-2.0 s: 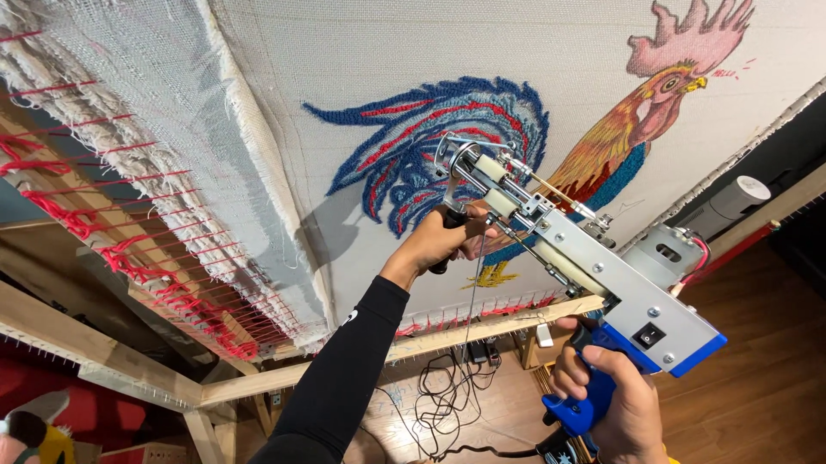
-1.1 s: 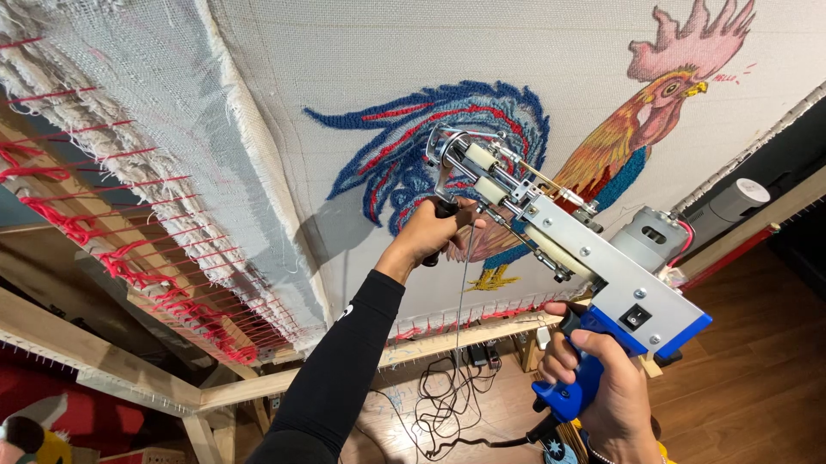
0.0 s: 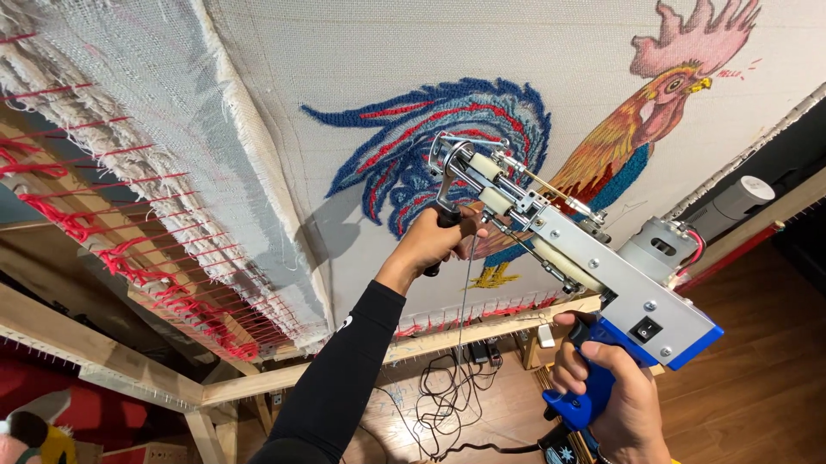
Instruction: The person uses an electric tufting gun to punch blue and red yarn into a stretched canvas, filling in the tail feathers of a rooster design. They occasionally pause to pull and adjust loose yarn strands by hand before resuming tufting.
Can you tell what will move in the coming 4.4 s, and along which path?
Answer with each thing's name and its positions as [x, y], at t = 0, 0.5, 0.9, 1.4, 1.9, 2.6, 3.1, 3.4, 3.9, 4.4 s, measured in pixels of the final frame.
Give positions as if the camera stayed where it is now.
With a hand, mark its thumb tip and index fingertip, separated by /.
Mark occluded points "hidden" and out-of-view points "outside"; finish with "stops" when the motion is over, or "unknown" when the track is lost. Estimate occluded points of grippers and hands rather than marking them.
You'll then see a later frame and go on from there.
silver and blue electric tufting gun: [587, 258] [582, 251] [581, 252] [553, 239] [526, 230] [540, 224] [547, 220] [553, 222] [609, 256] [656, 275]
left hand: [482, 224]/[481, 229] [477, 210]/[478, 215] [472, 214]/[473, 214] [463, 197]/[461, 202] [425, 185]/[434, 181] [438, 176]/[439, 177] [449, 173]/[446, 177] [453, 177]/[447, 184] [505, 203]/[500, 221] [475, 161]/[487, 158]
right hand: [589, 346]/[560, 319] [586, 338]/[557, 310] [584, 340]/[557, 313] [548, 326]/[527, 300] [506, 309]/[490, 292] [520, 300]/[505, 288] [527, 299]/[513, 287] [532, 303]/[512, 283] [609, 352]/[573, 319] [652, 373]/[609, 335]

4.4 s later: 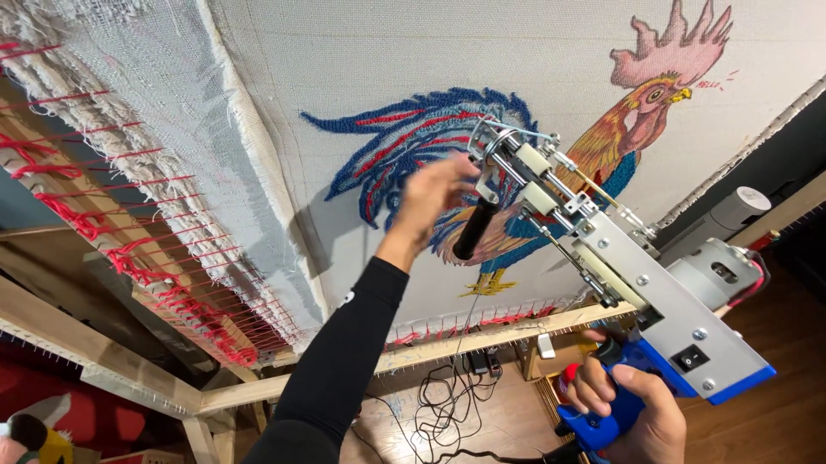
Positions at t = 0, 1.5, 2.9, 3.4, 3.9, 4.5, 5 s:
silver and blue electric tufting gun: [630, 273] [627, 280] [569, 275] [548, 267] [531, 258] [524, 255] [481, 249]
left hand: [460, 167]/[473, 165] [414, 152]/[394, 150] [462, 243]/[463, 225] [454, 241]/[455, 246] [444, 243]/[440, 255] [442, 233]/[441, 232] [423, 210]/[414, 220]
right hand: [626, 367]/[587, 332] [625, 378]/[589, 341] [583, 362]/[550, 331] [562, 350]/[536, 319] [542, 341]/[517, 313] [533, 334]/[510, 307] [468, 318]/[467, 301]

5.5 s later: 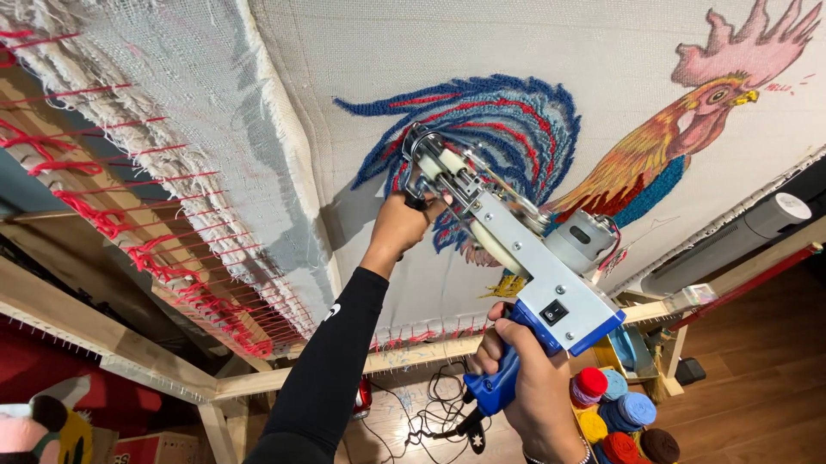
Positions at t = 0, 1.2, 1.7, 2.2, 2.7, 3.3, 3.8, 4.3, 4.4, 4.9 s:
silver and blue electric tufting gun: [519, 247] [529, 242] [545, 250] [604, 272] [579, 265] [547, 251] [536, 243] [542, 242] [543, 241] [551, 242]
left hand: [442, 205]/[439, 201] [455, 194]/[446, 200] [469, 208]/[465, 200] [495, 223]/[502, 224] [482, 229]/[487, 223] [475, 209]/[466, 218] [461, 201]/[462, 198] [461, 199]/[455, 200] [460, 199]/[459, 191] [464, 201]/[461, 189]
right hand: [502, 323]/[493, 314] [515, 319]/[502, 309] [537, 329]/[517, 306] [608, 367]/[577, 334] [584, 353]/[557, 326] [537, 330]/[527, 308] [524, 322]/[511, 308] [527, 322]/[509, 308] [528, 322]/[507, 305] [536, 321]/[514, 305]

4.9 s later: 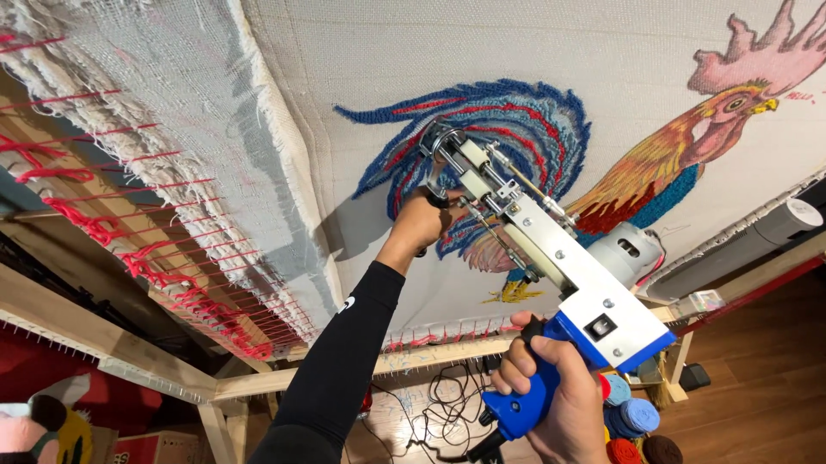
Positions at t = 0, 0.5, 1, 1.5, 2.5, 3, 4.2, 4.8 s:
silver and blue electric tufting gun: [555, 254] [557, 254] [629, 293] [654, 303] [597, 290] [596, 286] [540, 258] [545, 255]
left hand: [466, 208]/[463, 195] [481, 201]/[475, 197] [512, 227]/[519, 227] [444, 170]/[439, 169] [490, 242]/[491, 228] [493, 241]/[492, 243] [467, 208]/[455, 215] [459, 207]/[457, 197]
right hand: [539, 338]/[516, 320] [543, 341]/[522, 315] [630, 390]/[591, 351] [656, 405]/[616, 360] [604, 389]/[574, 349] [605, 384]/[573, 345] [529, 345]/[519, 324] [530, 342]/[515, 325]

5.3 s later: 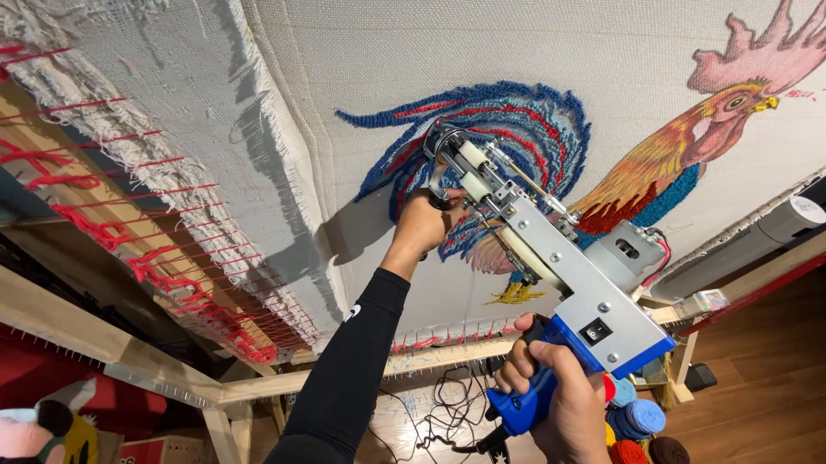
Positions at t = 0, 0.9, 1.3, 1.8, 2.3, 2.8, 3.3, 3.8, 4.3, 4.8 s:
silver and blue electric tufting gun: [552, 255] [624, 292] [648, 302] [620, 304] [567, 300] [565, 290] [557, 283] [523, 275] [523, 262] [527, 258]
left hand: [467, 209]/[463, 196] [512, 227]/[513, 223] [530, 234]/[524, 233] [498, 262]/[502, 257] [464, 263]/[466, 273] [462, 261]/[464, 269] [467, 255]/[458, 267] [441, 222]/[438, 226] stops
right hand: [538, 347]/[520, 326] [631, 398]/[596, 352] [653, 409]/[624, 364] [635, 408]/[608, 361] [583, 394]/[554, 354] [580, 382]/[551, 346] [573, 377]/[548, 338] [506, 345]/[502, 340] [512, 341]/[495, 329] [516, 339]/[500, 330]

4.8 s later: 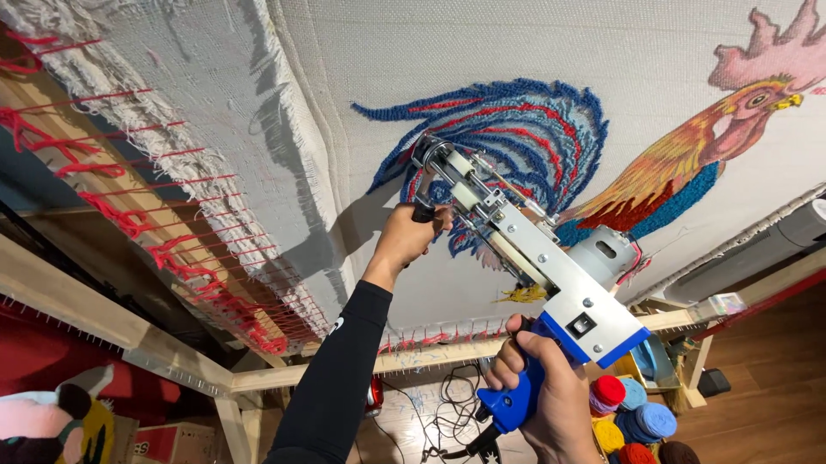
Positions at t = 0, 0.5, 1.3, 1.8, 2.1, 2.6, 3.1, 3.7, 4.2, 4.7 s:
silver and blue electric tufting gun: [538, 256] [536, 253] [607, 290] [622, 298] [614, 299] [589, 287] [585, 285] [579, 279] [562, 270] [546, 259]
left hand: [450, 213]/[450, 220] [457, 216]/[452, 209] [503, 240]/[505, 249] [413, 173]/[435, 178] [421, 179]/[435, 178] [490, 250]/[493, 234] [494, 247]/[484, 261] [491, 247]/[485, 251] [491, 226]/[473, 240] [473, 214]/[458, 225]
right hand: [525, 336]/[510, 327] [529, 333]/[515, 323] [610, 389]/[581, 353] [628, 396]/[597, 359] [620, 397]/[589, 360] [595, 385]/[568, 348] [590, 379]/[565, 345] [585, 371]/[561, 339] [561, 361]/[547, 334] [539, 341]/[530, 324]

